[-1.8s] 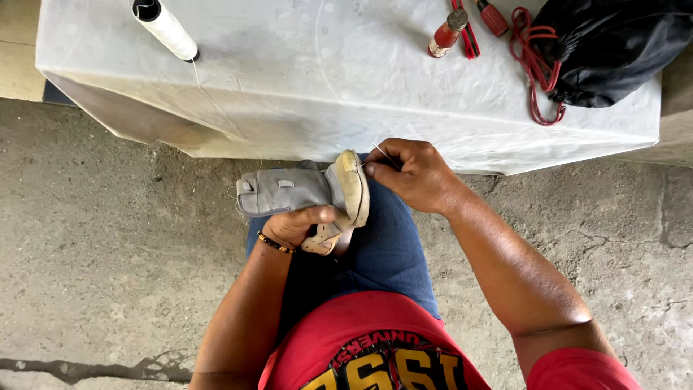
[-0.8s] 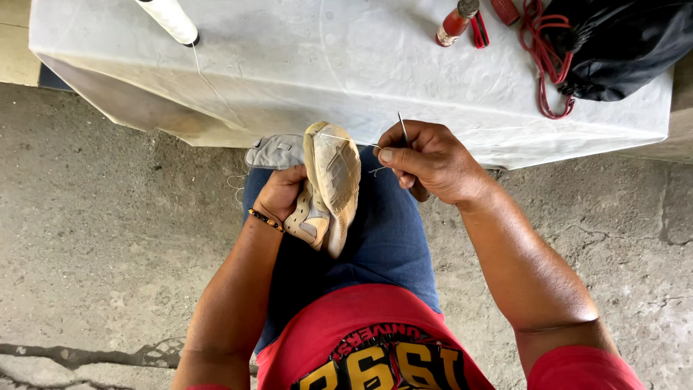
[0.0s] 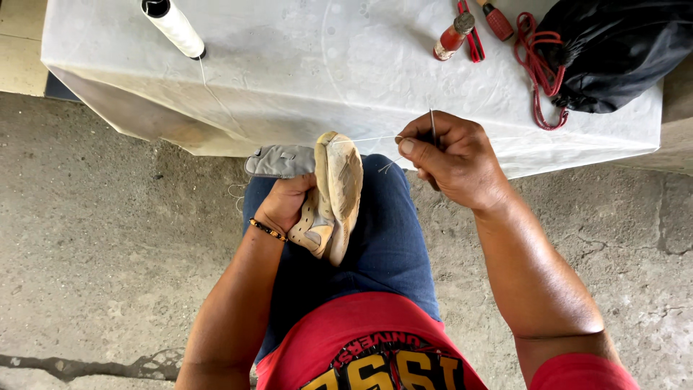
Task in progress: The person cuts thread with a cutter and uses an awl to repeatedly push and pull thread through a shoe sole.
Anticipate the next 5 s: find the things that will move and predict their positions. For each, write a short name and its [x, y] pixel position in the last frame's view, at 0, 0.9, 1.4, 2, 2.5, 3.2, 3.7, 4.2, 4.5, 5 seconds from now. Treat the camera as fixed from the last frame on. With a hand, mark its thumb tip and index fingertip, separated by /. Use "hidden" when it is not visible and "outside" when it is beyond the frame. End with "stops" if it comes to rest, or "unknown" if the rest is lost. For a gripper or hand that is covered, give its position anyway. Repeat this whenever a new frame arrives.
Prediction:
beige and gray sneaker: [328, 195] [338, 200] [332, 197] [333, 199] [332, 199] [337, 202] [342, 209] [343, 209] [344, 205] [342, 202]
stitching awl: [435, 149] [491, 124] [397, 171] [393, 181] [395, 181] [397, 179] [392, 183] [394, 187] [409, 179] [415, 176]
white thread strand: [377, 138] [247, 194] [243, 179] stops
left hand: [326, 176]/[337, 169] [349, 184]/[352, 181] [328, 221]/[316, 213] [341, 186]/[326, 152] [338, 186]/[324, 157] [344, 189]/[338, 172] [344, 187]/[343, 174] [351, 189]/[351, 177] [352, 195]/[339, 165] [300, 225]/[276, 237]
right hand: [404, 144]/[403, 143] [470, 95]/[472, 97] [391, 164]/[377, 154] [391, 183]/[368, 169] [391, 185]/[366, 171] [402, 176]/[369, 169] [400, 187]/[361, 180] [393, 194]/[361, 188] [414, 183]/[384, 178] [417, 177]/[391, 171]

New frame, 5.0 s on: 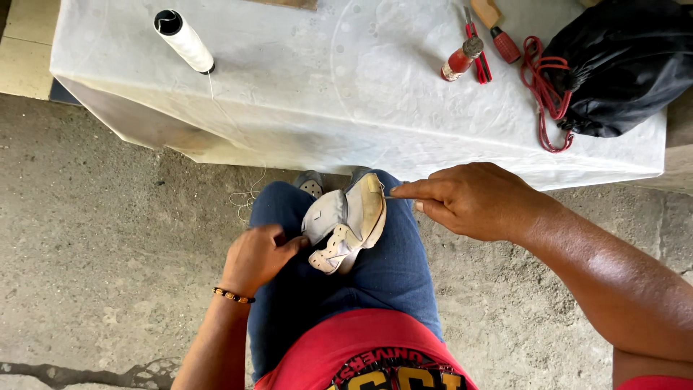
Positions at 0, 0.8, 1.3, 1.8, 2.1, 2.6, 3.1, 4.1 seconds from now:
beige and gray sneaker: [346, 222] [356, 224] [358, 220] [360, 216] [361, 216] [360, 219] [362, 221] [347, 222]
stitching awl: [420, 198] [438, 196] [442, 193] [446, 194] [445, 196] [450, 201] [449, 202] [440, 219]
white thread strand: [246, 199] [250, 198] [240, 207] [240, 203] [310, 219] [247, 192] [251, 191] [399, 198]
left hand: [302, 241]/[277, 252] [314, 208]/[315, 202] [290, 187]/[325, 184] [335, 218]/[334, 192] [296, 217]/[303, 219] [355, 222]/[355, 201] [354, 216]/[354, 195] [326, 233]/[330, 219]
right hand: [422, 200]/[396, 192] [437, 197]/[414, 188] [441, 200]/[418, 188] [444, 203]/[421, 190] [442, 203]/[420, 190] [450, 207]/[425, 196] [451, 207]/[430, 199] [431, 202]/[421, 224]

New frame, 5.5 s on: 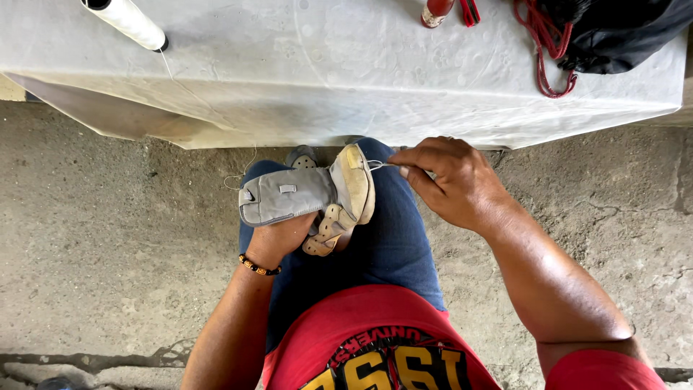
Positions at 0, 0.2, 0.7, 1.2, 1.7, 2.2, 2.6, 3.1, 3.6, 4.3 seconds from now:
beige and gray sneaker: [328, 199] [330, 200] [330, 199] [330, 198] [330, 199] [335, 198] [334, 198] [342, 195] [336, 198] [332, 198]
stitching awl: [417, 169] [422, 176] [522, 180] [410, 172] [402, 166] [414, 180] [432, 185] [430, 177] [398, 169] [391, 176]
left hand: [316, 201]/[316, 192] [315, 201]/[318, 190] [304, 198]/[294, 177] [308, 206]/[305, 194] [319, 206]/[316, 199] [326, 204]/[323, 181] [325, 202]/[331, 190] [347, 202]/[340, 206] [326, 199]/[321, 222] [310, 199]/[320, 199]
right hand: [401, 166]/[392, 160] [408, 171]/[397, 167] [549, 174]/[517, 163] [390, 170]/[381, 145] [379, 163]/[372, 146] [400, 165]/[385, 169] [428, 163]/[424, 182] [405, 173]/[394, 165] [361, 181]/[389, 173] [365, 181]/[392, 180]

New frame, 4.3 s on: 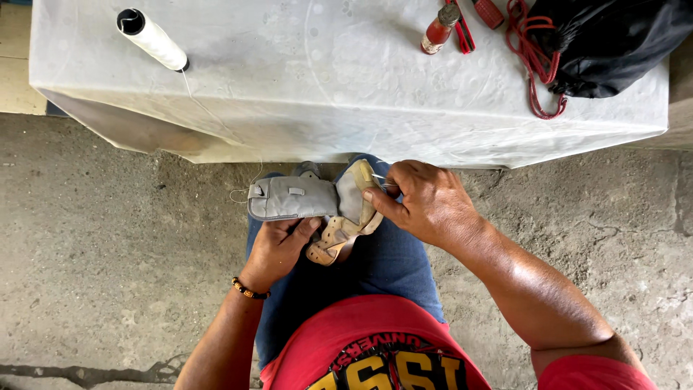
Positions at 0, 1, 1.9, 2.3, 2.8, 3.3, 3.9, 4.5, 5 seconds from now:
beige and gray sneaker: [338, 208] [325, 198] [336, 247] [340, 246] [339, 234] [347, 224] [342, 230] [348, 229] [350, 235]
stitching awl: [394, 187] [439, 164] [413, 193] [412, 188] [421, 190] [428, 199] [427, 200] [436, 202] [430, 204]
white thread strand: [379, 180] [192, 121] [367, 173] [364, 164] [360, 164] [364, 163] [354, 162] [371, 163] [376, 169]
left hand: [316, 209]/[326, 209] [338, 193]/[350, 182] [364, 217]/[338, 215] [386, 201]/[380, 158] [380, 192]/[371, 171] [377, 190]/[381, 161] [371, 197]/[364, 173] [389, 196]/[384, 172] [389, 200]/[394, 175]
right hand: [369, 192]/[395, 192] [409, 167]/[404, 136] [401, 190]/[379, 170] [393, 193]/[374, 161] [409, 180]/[399, 160] [426, 202]/[410, 182] [428, 201]/[409, 185] [445, 205]/[416, 187] [435, 210]/[408, 191]

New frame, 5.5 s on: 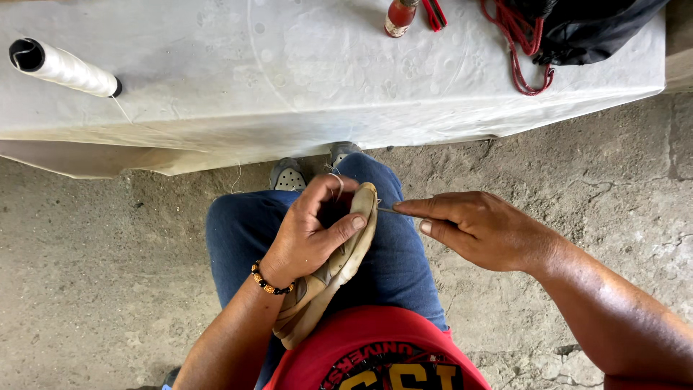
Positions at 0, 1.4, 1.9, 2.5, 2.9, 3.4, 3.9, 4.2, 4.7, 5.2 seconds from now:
beige and gray sneaker: [327, 265] [322, 265] [323, 265] [326, 267] [323, 264] [320, 270] [329, 266] [339, 265] stops
stitching awl: [422, 219] [411, 218] [418, 216] [408, 216] [421, 215] [422, 215] [424, 216] [426, 217] [424, 217] [430, 221]
white thread strand: [338, 184] [338, 185] [347, 185] [349, 187] [316, 213] [341, 184] [341, 183] [345, 182] stops
left hand: [363, 218]/[353, 184] [352, 212]/[349, 195] [360, 206]/[357, 196] [363, 213]/[358, 203] [311, 202]/[304, 195] [281, 239]/[297, 241] [330, 252]/[355, 245] [336, 245]/[358, 239] [330, 245]/[356, 242] [336, 238]/[367, 237]
right hand: [424, 221]/[392, 203] [410, 223]/[387, 206] [420, 215]/[387, 199] [411, 218]/[374, 206] [429, 217]/[390, 204] [424, 218]/[392, 208] [428, 219]/[393, 208] [429, 219]/[394, 210] [429, 223]/[394, 210] [433, 228]/[398, 213]

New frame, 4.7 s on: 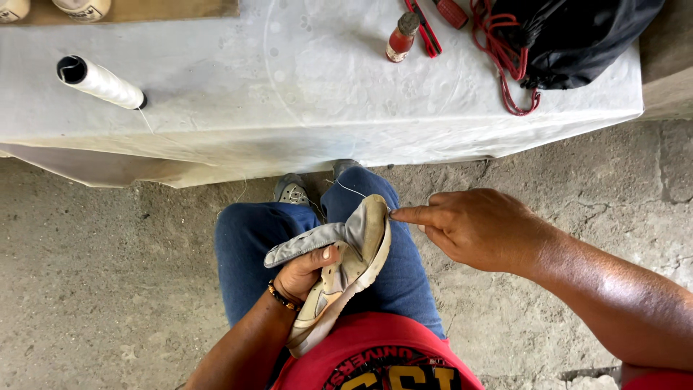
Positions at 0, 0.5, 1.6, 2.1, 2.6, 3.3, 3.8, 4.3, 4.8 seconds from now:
beige and gray sneaker: [341, 269] [345, 270] [329, 270] [323, 272] [323, 271] [333, 268] [341, 263] [347, 261] [345, 258]
stitching awl: [422, 219] [428, 222] [421, 214] [419, 213] [421, 214] [420, 216] [420, 214] [425, 203] [433, 195]
white thread strand: [346, 187] [350, 190] [353, 192] [317, 225] [303, 229] [345, 189] [347, 185] [350, 183] [351, 180]
left hand: [332, 248]/[358, 245] [338, 241]/[368, 241] [341, 233]/[347, 201] [304, 225]/[307, 220] [259, 233]/[270, 233] [342, 253]/[349, 251] [344, 233]/[356, 241] [342, 218]/[353, 224] [323, 233]/[331, 236]
right hand: [427, 224]/[394, 213] [430, 229]/[398, 216] [418, 217]/[394, 208] [416, 217]/[394, 208] [415, 217]/[393, 207] [413, 219]/[391, 210] [405, 212]/[395, 212] [399, 212]/[402, 216] [404, 204]/[393, 208]

